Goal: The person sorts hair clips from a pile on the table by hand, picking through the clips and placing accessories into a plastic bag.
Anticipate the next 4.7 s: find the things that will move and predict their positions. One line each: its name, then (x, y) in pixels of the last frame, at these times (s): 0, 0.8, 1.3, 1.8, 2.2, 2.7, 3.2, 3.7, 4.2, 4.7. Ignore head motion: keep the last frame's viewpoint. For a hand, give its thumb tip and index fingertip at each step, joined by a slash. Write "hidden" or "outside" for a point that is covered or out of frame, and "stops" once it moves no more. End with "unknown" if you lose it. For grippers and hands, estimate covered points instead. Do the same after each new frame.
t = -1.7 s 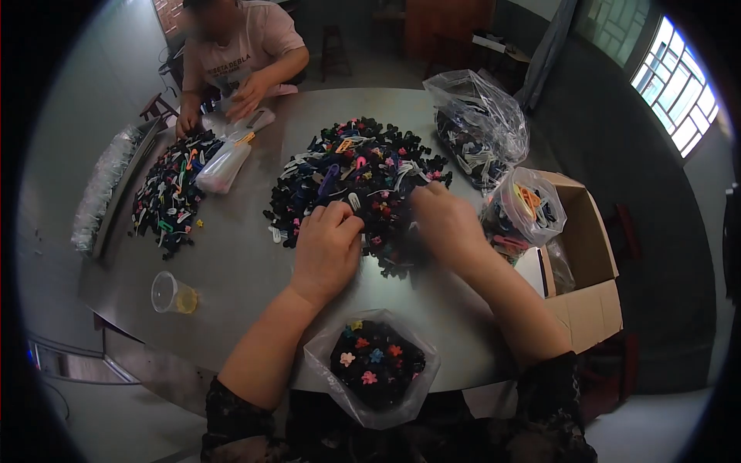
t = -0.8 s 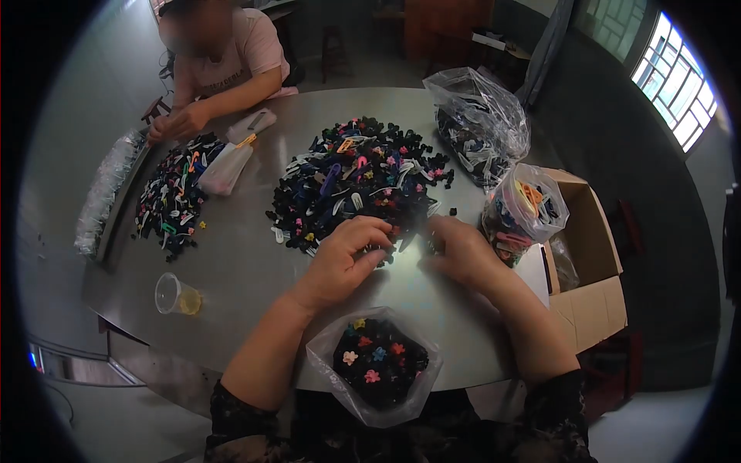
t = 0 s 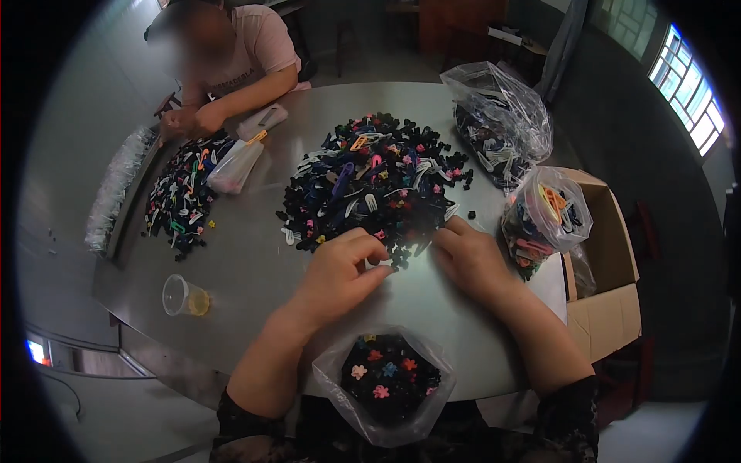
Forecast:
small black claw clip: (471, 214) (471, 214) (471, 214) (473, 240) (475, 280) hidden hidden hidden hidden hidden
left hand: (389, 274)/(381, 264) (390, 268)/(387, 257) (401, 267)/(401, 262) (399, 267)/(394, 257) (403, 262)/(386, 260) (399, 259)/(383, 257) (404, 266)/(387, 263) (400, 263)/(388, 258) (388, 257)/(383, 249) (392, 256)/(384, 247)
right hand: (436, 250)/(438, 244) (446, 246)/(444, 241) (453, 340)/(440, 336) (466, 227)/(460, 215) (468, 282)/(473, 265) (462, 231)/(461, 223) (453, 238)/(455, 229) (455, 229)/(459, 224) (461, 211)/(446, 189) (461, 182)/(458, 174)

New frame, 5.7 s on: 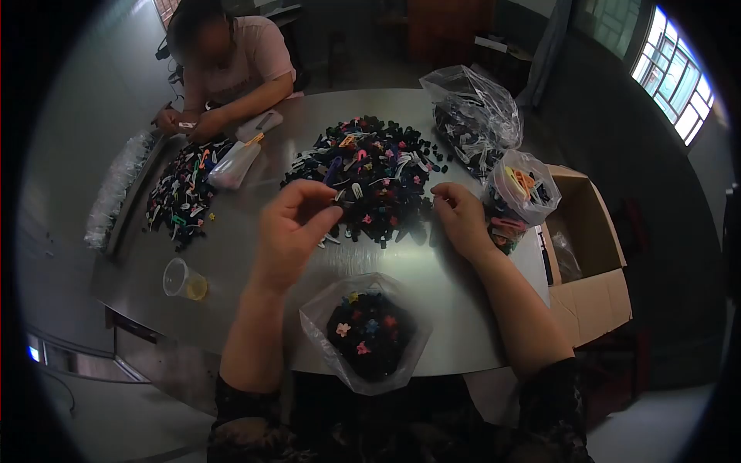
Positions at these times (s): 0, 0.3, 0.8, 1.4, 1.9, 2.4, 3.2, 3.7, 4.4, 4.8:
pink flower claw clip: (439, 198) (436, 197) (431, 195) (435, 203) (357, 340) stops
left hand: (336, 215)/(333, 196) (357, 346)/(371, 326) (375, 227)/(375, 222) (379, 243)/(379, 232) (371, 223)/(378, 210) (385, 238)/(388, 231) (374, 236)/(366, 230) (360, 220)/(358, 215) stops
right hand: (437, 197)/(435, 188) (438, 198)/(433, 189) (433, 194)/(429, 188) (441, 201)/(433, 200) (431, 230)/(436, 219) (429, 222)/(431, 215) (423, 233)/(417, 222) (422, 214)/(421, 212) (397, 304)/(370, 290) (441, 199)/(433, 184)

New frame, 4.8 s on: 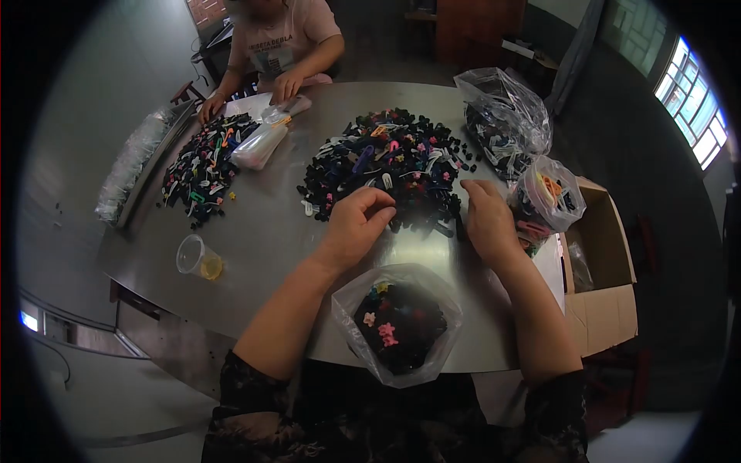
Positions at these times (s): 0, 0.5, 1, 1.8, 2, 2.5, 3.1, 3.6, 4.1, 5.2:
small black claw clip: (395, 207) (368, 193) hidden hidden hidden hidden hidden hidden hidden hidden
left hand: (391, 213)/(390, 205) (369, 202)/(363, 188) (423, 214)/(425, 212) (397, 204)/(393, 198) (395, 200)/(395, 193) (410, 299)/(413, 274) (417, 221)/(429, 208) (400, 223)/(410, 211) (405, 231)/(409, 221) (412, 228)/(421, 223)
right hand: (471, 198)/(464, 182) (458, 210)/(460, 204) (463, 196)/(464, 186) (456, 246)/(450, 228) (476, 204)/(473, 200) (468, 211)/(467, 209) (446, 255)/(431, 247) (465, 206)/(458, 198) (467, 197)/(468, 189) (454, 226)/(451, 217)

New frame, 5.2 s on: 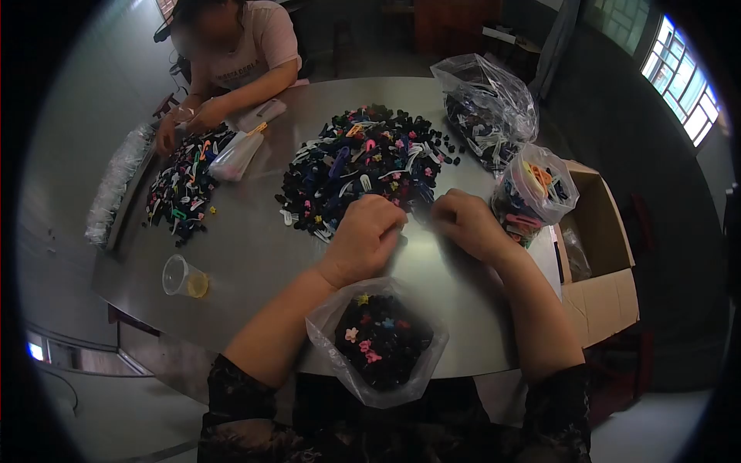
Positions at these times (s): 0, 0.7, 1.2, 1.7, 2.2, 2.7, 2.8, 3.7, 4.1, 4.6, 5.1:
left hand: (393, 232)/(403, 225) (394, 232)/(391, 222) (384, 225)/(388, 214) (386, 231)/(387, 222) (387, 233)/(387, 224) (388, 231)/(385, 224) (386, 231)/(385, 224) (382, 227)/(386, 218) (383, 227)/(386, 219) (369, 215)/(374, 202) (346, 329)/(328, 281)
right hand: (439, 224)/(436, 216) (429, 217)/(421, 208) (438, 210)/(437, 201) (439, 205)/(437, 195) (426, 216)/(427, 209) (420, 217)/(419, 216) (428, 207)/(426, 202) (435, 209)/(435, 198) (443, 207)/(443, 198) stops

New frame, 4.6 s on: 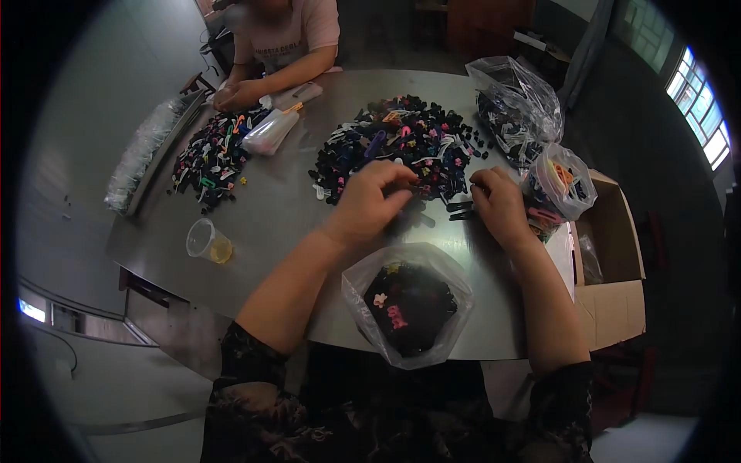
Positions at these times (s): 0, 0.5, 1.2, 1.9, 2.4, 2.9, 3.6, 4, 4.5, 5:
clear plastic bag of small claw clips: (408, 304) (408, 304) (413, 305) (415, 356) (403, 310) stops
pink flower claw clip: hidden (378, 204) (378, 204) (378, 204) (378, 204) (378, 204) (367, 195) (359, 189) (422, 350) (422, 350)
small black claw clip: hidden hidden hidden hidden (473, 172) (456, 198) hidden hidden hidden hidden
left hand: (403, 193)/(409, 182) (387, 280)/(377, 232) (354, 282)/(366, 251) (449, 318)/(457, 317) (372, 183)/(380, 157) (362, 187)/(361, 183) (376, 206)/(373, 202) (350, 191)/(344, 180) (381, 212)/(374, 200) (390, 206)/(393, 189)
right hand: (476, 188)/(476, 182) (472, 192)/(474, 187) (468, 194)/(471, 190) (470, 193)/(472, 187) (476, 182)/(475, 166) (460, 202)/(454, 191) (468, 196)/(470, 190) (475, 185)/(475, 183) (470, 188)/(472, 187) (467, 190)/(469, 187)

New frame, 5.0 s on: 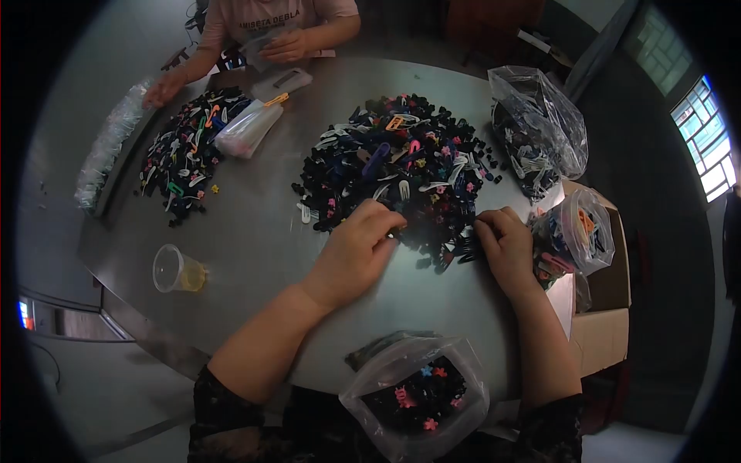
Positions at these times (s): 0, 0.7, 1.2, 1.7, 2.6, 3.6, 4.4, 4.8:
small black claw clip: (395, 231) (410, 289) hidden hidden hidden hidden hidden hidden
left hand: (393, 246)/(398, 226) (407, 310)/(400, 282) (365, 248)/(364, 240) (368, 234)/(364, 227) (351, 239)/(350, 231) (385, 261)/(376, 251) (388, 259)/(390, 249) (416, 273)/(423, 254)
right hand: (479, 224)/(480, 220) (481, 223)/(482, 219) (481, 225)/(482, 219) (479, 224)/(481, 219) (479, 224)/(480, 220) (474, 260)/(474, 247) (437, 255)/(433, 245) (430, 266)/(422, 255)

